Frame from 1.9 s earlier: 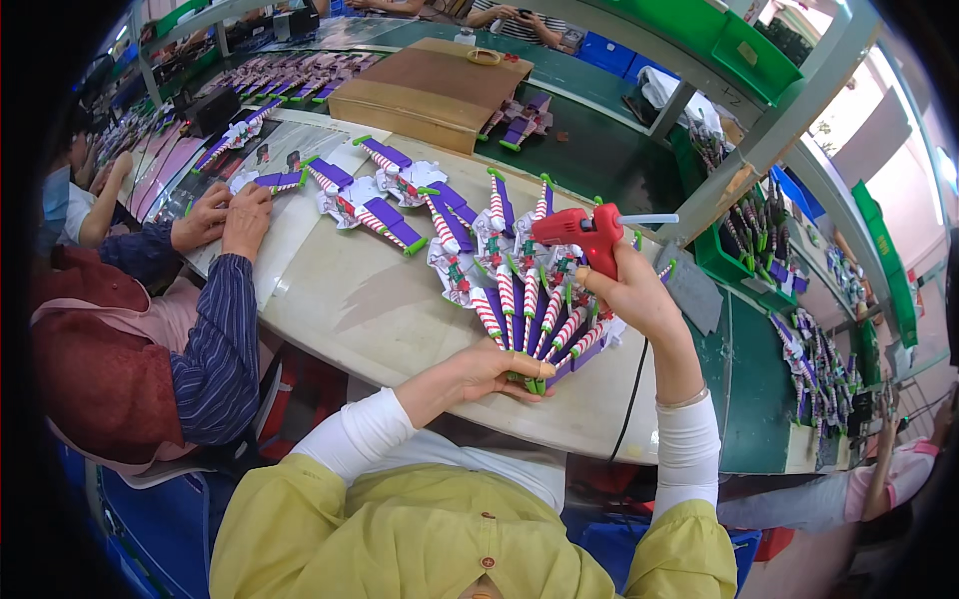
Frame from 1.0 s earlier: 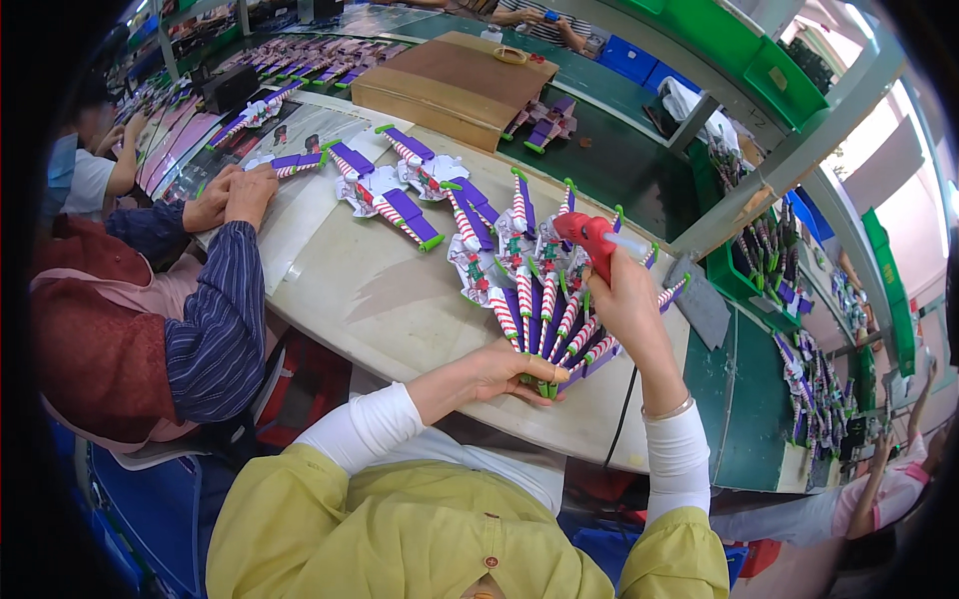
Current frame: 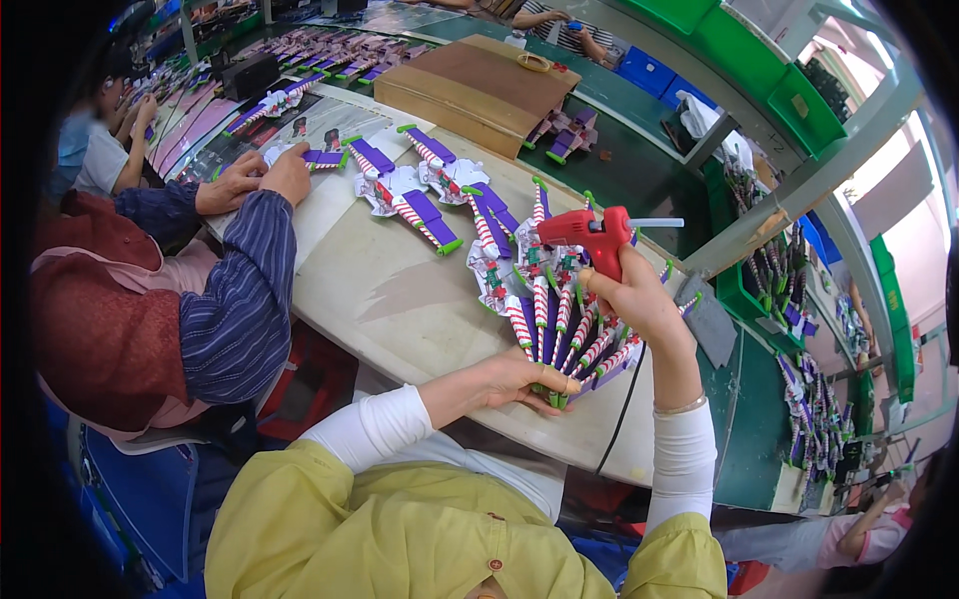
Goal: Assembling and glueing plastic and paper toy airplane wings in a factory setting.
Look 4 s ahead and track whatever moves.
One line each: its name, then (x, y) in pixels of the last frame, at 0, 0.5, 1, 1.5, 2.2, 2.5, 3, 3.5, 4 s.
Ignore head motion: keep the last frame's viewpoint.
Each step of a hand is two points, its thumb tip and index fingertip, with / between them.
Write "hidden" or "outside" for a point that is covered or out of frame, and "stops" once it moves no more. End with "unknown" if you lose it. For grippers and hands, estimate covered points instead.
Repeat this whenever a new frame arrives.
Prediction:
red hot glue gun: (593, 234) (587, 234) (582, 227) (570, 274) (561, 275) (552, 250) (538, 249) (526, 247) (606, 286)
right hand: (581, 277)/(594, 266) (579, 272)/(589, 262) (565, 264)/(576, 261) (570, 324)/(580, 313) (563, 322)/(578, 315) (549, 295)/(565, 292) (539, 291)/(550, 282) (522, 289)/(536, 281) (608, 310)/(601, 314)

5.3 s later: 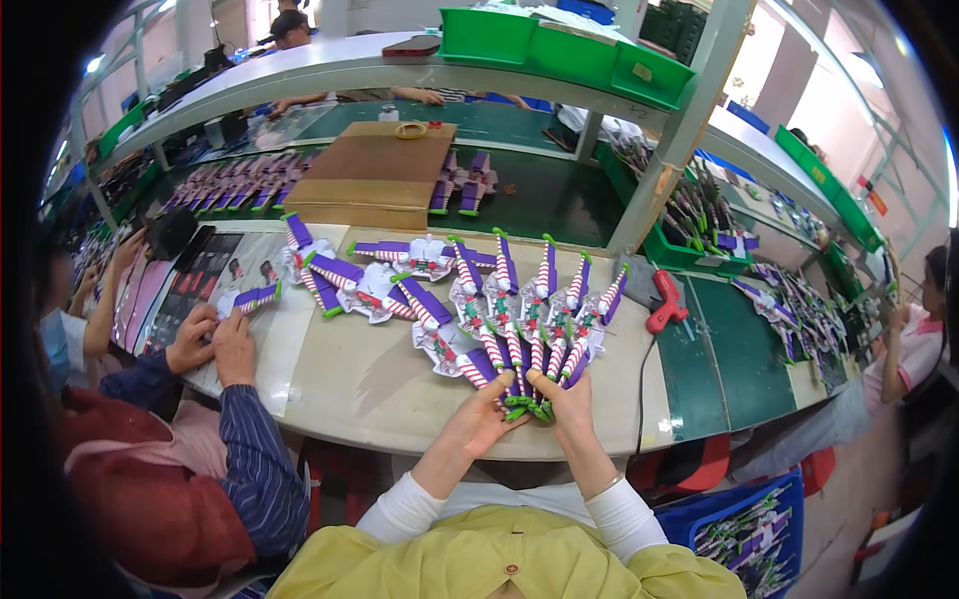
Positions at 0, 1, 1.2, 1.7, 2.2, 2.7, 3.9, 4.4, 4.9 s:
fanned bunch of purple and white toy wings: (524, 317) (689, 347) (751, 340) (788, 313) (779, 312) stops
purple and white toy wing: (426, 256) (426, 256) (426, 256) (426, 256) (426, 256) (426, 256) (426, 256) (424, 261) (401, 259)
left hand: (508, 378)/(524, 373) (685, 425)/(688, 420) (744, 401)/(746, 400) (788, 355)/(790, 356) (788, 344)/(788, 358) (783, 361)/(774, 377) (430, 333)/(434, 341) (435, 303)/(416, 306) (444, 325)/(425, 298)
right hand: (532, 373)/(549, 352) (700, 419)/(717, 387) (753, 398)/(767, 375) (792, 354)/(804, 330) (801, 343)/(815, 323) (809, 335)/(829, 334) (517, 340)/(520, 317) (461, 289)/(473, 268) (436, 314)/(452, 301)

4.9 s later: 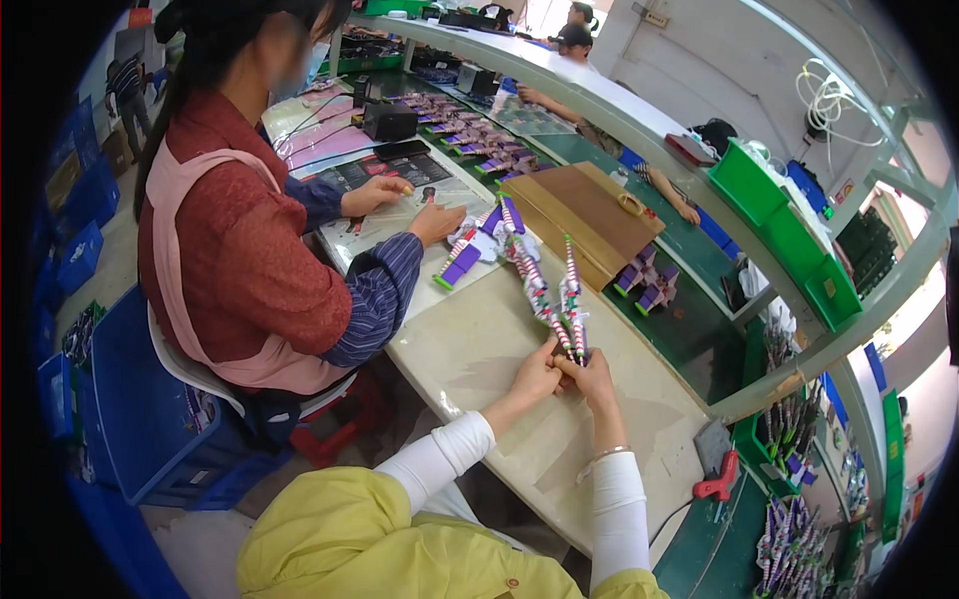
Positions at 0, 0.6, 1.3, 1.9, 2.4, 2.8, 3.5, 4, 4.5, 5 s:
purple and white toy wing: (572, 299) (588, 258) (569, 266) (665, 425) (662, 436) (666, 437) (677, 438) stops
purple and white toy wing: (539, 297) (570, 258) (555, 269) (644, 410) (650, 410) (657, 412) stops
purple and white toy wing: (478, 243) (477, 245) (544, 271) (617, 387) stops
purple and white toy wing: (517, 244) (517, 244) (499, 271) (593, 368) (599, 374) stops
left hand: (556, 370)/(557, 340) (479, 286)/(462, 253) (530, 317)/(526, 315) (592, 416)/(593, 424) (599, 436)/(594, 431) (599, 442)/(594, 443) (593, 459)/(591, 458) stops
right hand: (557, 358)/(574, 358) (567, 315)/(590, 303) (548, 324)/(560, 312) (596, 439)/(603, 433) (602, 446)/(595, 444) (592, 450)/(589, 455) (623, 460)/(651, 450) (625, 450)/(639, 434) (626, 446)/(641, 426) (619, 441)/(655, 418)

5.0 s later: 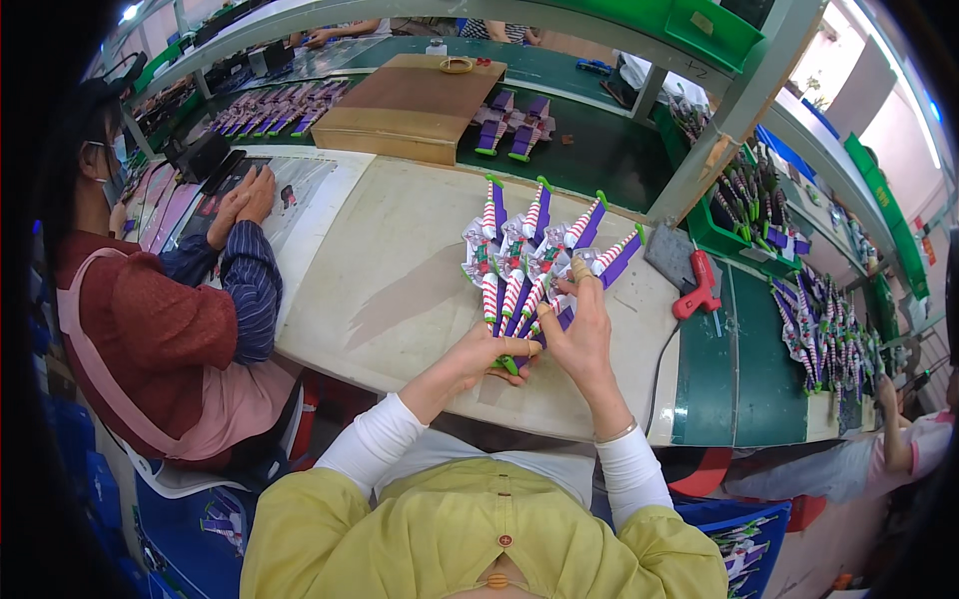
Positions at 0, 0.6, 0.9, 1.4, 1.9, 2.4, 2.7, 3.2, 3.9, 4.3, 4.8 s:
right hand: (546, 308)/(574, 264) (540, 310)/(569, 280) (541, 301)/(567, 262) (534, 309)/(558, 266) (534, 311)/(572, 271) (537, 307)/(568, 271) (539, 311)/(569, 274) (546, 307)/(575, 271) (539, 311)/(561, 275) (535, 300)/(562, 248) (557, 306)/(587, 263)

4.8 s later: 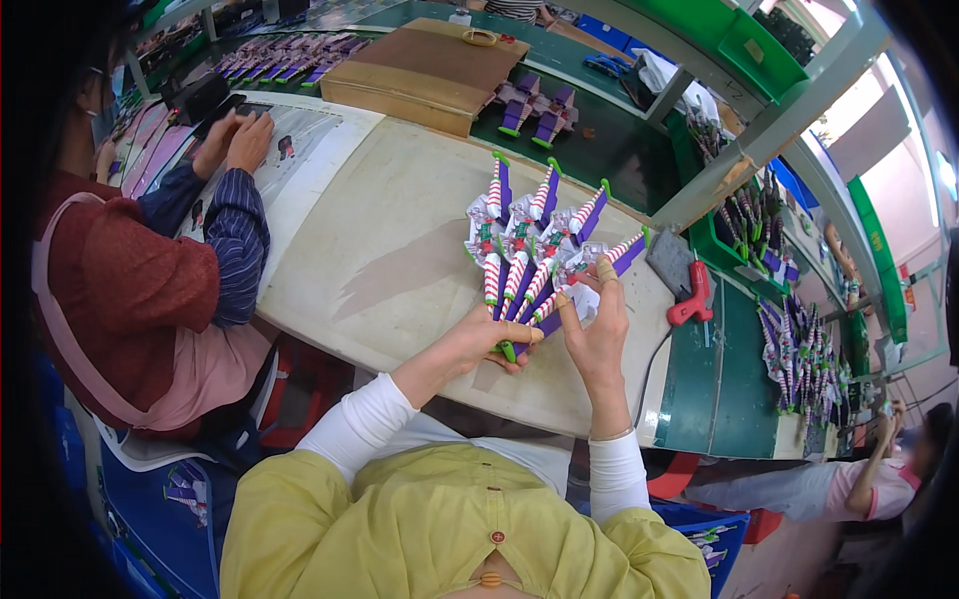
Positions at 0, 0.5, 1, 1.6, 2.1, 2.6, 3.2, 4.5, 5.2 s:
right hand: (564, 298)/(601, 259) (555, 298)/(591, 258) (537, 297)/(574, 261) (549, 292)/(589, 253) (551, 288)/(582, 255) (559, 272)/(587, 258) (569, 292)/(593, 265) (577, 290)/(580, 257) (576, 282)/(575, 250)

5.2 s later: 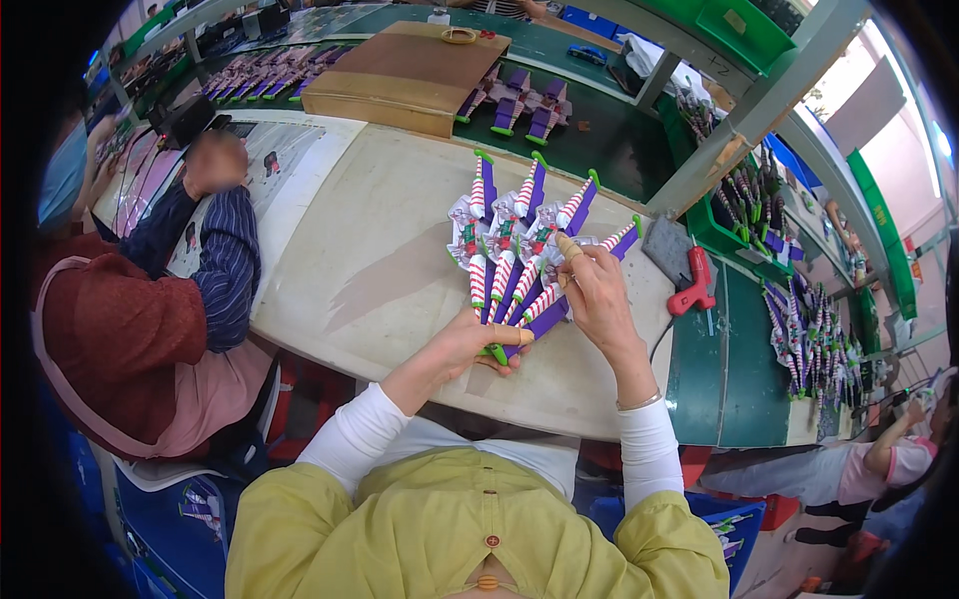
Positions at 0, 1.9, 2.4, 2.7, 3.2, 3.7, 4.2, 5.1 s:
purple and white toy wing: (581, 264) (585, 273) (558, 268) (585, 275) (577, 268) stops
purple and white toy wing: (509, 231) (518, 224) (490, 223) (514, 230) (507, 231) stops
purple and white toy wing: (472, 231) (476, 215) (448, 217) (477, 230) (468, 231) stops
left hand: (529, 335)/(527, 329) (507, 321)/(510, 319) (494, 321)/(497, 317) (528, 330)/(531, 327) stops
right hand: (566, 277)/(562, 244) (542, 288)/(553, 250) (509, 286)/(515, 260) (533, 302)/(579, 252) (534, 298)/(566, 271) (535, 297)/(567, 266) (536, 297)/(561, 262) (538, 306)/(537, 275)

